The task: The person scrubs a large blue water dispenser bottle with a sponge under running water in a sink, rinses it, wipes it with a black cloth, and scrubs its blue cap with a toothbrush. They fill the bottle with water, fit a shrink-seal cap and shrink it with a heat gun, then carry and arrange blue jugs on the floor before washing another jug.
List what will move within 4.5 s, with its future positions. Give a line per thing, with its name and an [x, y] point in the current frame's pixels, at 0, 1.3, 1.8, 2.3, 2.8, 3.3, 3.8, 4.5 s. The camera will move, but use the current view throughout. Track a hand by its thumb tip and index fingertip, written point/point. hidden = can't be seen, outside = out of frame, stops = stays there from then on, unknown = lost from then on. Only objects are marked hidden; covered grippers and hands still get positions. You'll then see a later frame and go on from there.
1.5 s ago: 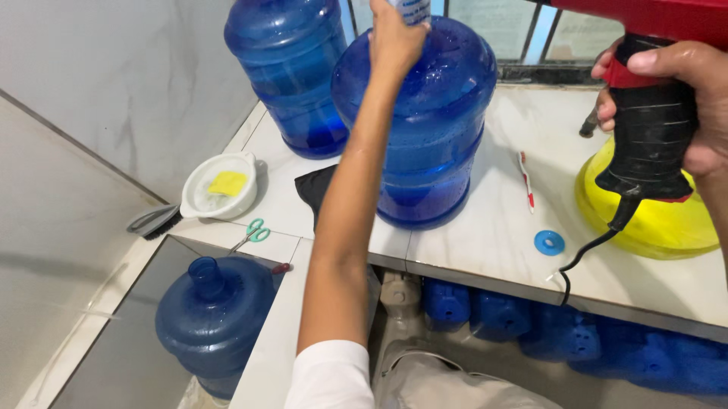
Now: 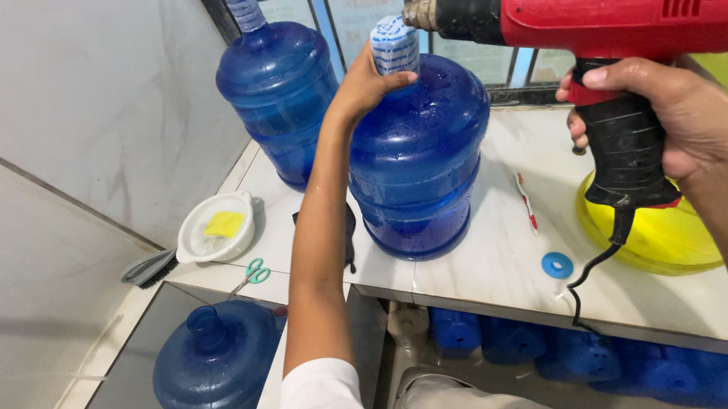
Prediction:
red and black heat gun: [614, 51] [600, 101] [591, 91] [593, 100] hidden hidden hidden hidden
left hand: [416, 78]/[396, 37] [355, 27]/[366, 29] outside/[339, 10] [384, 36]/outside [505, 88]/[504, 60] [500, 163]/[502, 138] [301, 199]/[285, 187] [259, 291]/[215, 297]
right hand: [595, 86]/[576, 70] [586, 143]/[563, 125] [578, 134]/[558, 125] [577, 137]/[552, 133] outside unknown

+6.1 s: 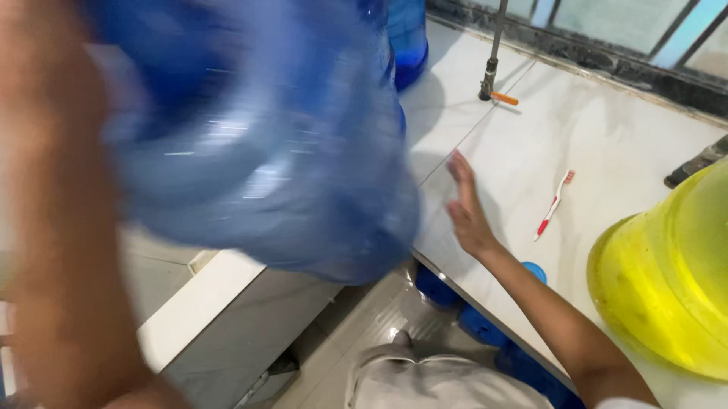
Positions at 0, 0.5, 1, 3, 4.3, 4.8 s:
large dark blue water bottle with sealed cap: [384, 68] [384, 68] [298, 65] [281, 66] hidden hidden
large translucent blue water bottle without cap: [267, 142] [491, 114] [465, 111] [434, 117] hidden hidden
left hand: [91, 14]/[86, 18] [344, 49]/[303, 28] [232, 61]/[201, 28] unknown
right hand: [451, 201]/[455, 158] [571, 165]/[557, 140] [506, 137]/[512, 124] [532, 157]/[522, 148] outside outside

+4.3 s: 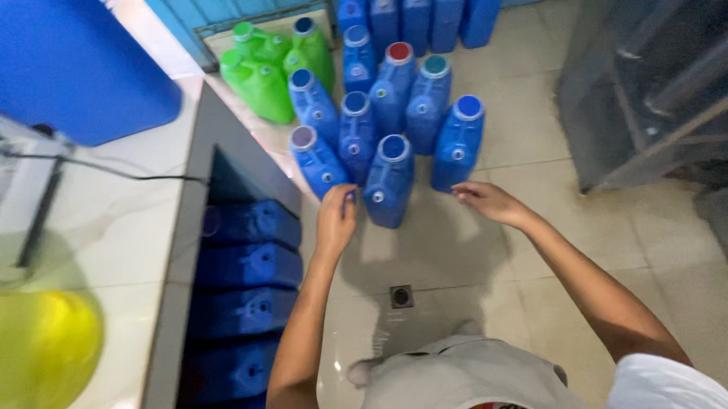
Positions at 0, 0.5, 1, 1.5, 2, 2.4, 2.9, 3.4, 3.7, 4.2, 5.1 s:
blue jug with bright blue cap: [446, 23] [446, 23] [446, 23] [446, 23] [446, 23] [446, 23] [439, 37] outside [423, 72] [654, 317] [591, 398]
blue jug with gray-blue cap: [480, 20] [480, 20] [480, 20] [480, 20] [480, 20] [480, 20] [486, 29] outside [397, 35] [407, 243] outside
left hand: [347, 199]/[351, 187] [448, 113]/[452, 108] [516, 35]/[520, 29] [441, 33]/[438, 33] outside outside [446, 13]/[439, 20] outside [486, 59]/[475, 77] [648, 291]/[650, 299] [587, 402]/[592, 402]
right hand: [459, 198]/[453, 191] [614, 160]/[602, 157] [647, 68]/[637, 68] outside/[540, 5] outside outside outside outside [421, 8]/[416, 8] [417, 202]/[394, 213] outside

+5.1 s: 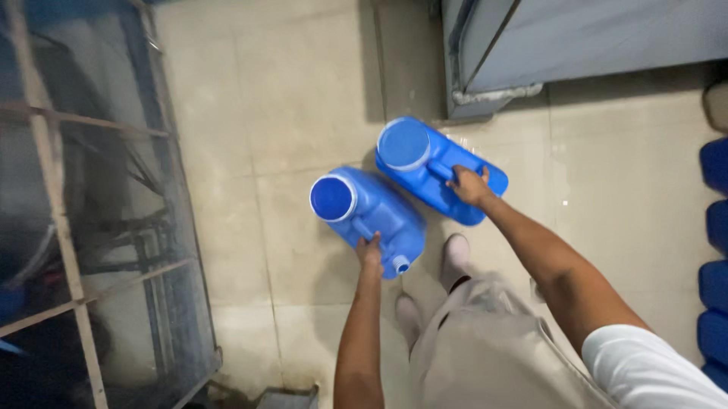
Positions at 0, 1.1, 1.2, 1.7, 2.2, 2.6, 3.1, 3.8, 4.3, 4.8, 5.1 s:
blue jug with bright blue cap: [373, 222] [408, 241] [408, 241] [408, 241] [408, 241] [408, 241] [408, 241] [408, 241] [408, 241] [408, 241] hidden
blue jug with gray-blue cap: [441, 173] [452, 158] [452, 158] [452, 158] [452, 158] [452, 158] [452, 158] [452, 158] [452, 158] [452, 158] hidden
blue jug with red cap: outside outside outside outside outside outside outside outside outside outside [240, 292]
blue jug with purple-blue cap: outside outside outside outside outside outside outside outside outside outside [473, 244]
left hand: [380, 221]/[372, 217] [614, 324]/[611, 317] outside/[676, 407] outside outside outside outside outside outside outside [320, 321]/[311, 329]
right hand: [438, 179]/[444, 165] outside outside outside outside outside outside outside outside outside [523, 285]/[527, 290]

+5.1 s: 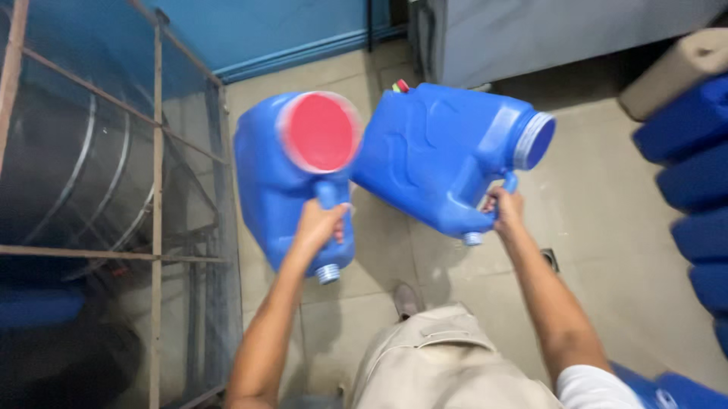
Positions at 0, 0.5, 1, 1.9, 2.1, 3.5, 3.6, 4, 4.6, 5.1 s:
blue jug with red cap: [296, 182] [370, 129] [388, 116] hidden hidden hidden hidden hidden hidden [392, 79]
blue jug with purple-blue cap: [449, 157] [469, 147] [451, 159] stops
left hand: [348, 205]/[342, 215] [443, 180]/[427, 178] [469, 159]/[441, 150] outside outside outside outside outside outside outside
right hand: [490, 183]/[493, 185] [449, 166]/[448, 168] [505, 184]/[505, 187] outside outside outside outside outside outside outside

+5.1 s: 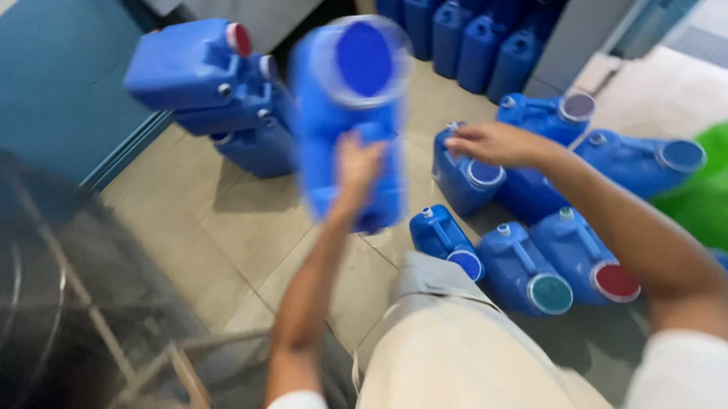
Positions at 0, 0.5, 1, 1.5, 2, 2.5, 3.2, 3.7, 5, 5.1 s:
blue jug with dark blue cap: [350, 125] [179, 53] outside outside outside outside outside outside outside outside
white plastic seal ring: [361, 61] outside outside outside outside outside outside outside outside outside
left hand: [385, 144]/[378, 140] [164, 75]/[160, 79] outside outside outside outside outside outside outside outside
right hand: [446, 145]/[450, 155] [329, 15]/[335, 23] outside outside outside outside outside outside outside outside

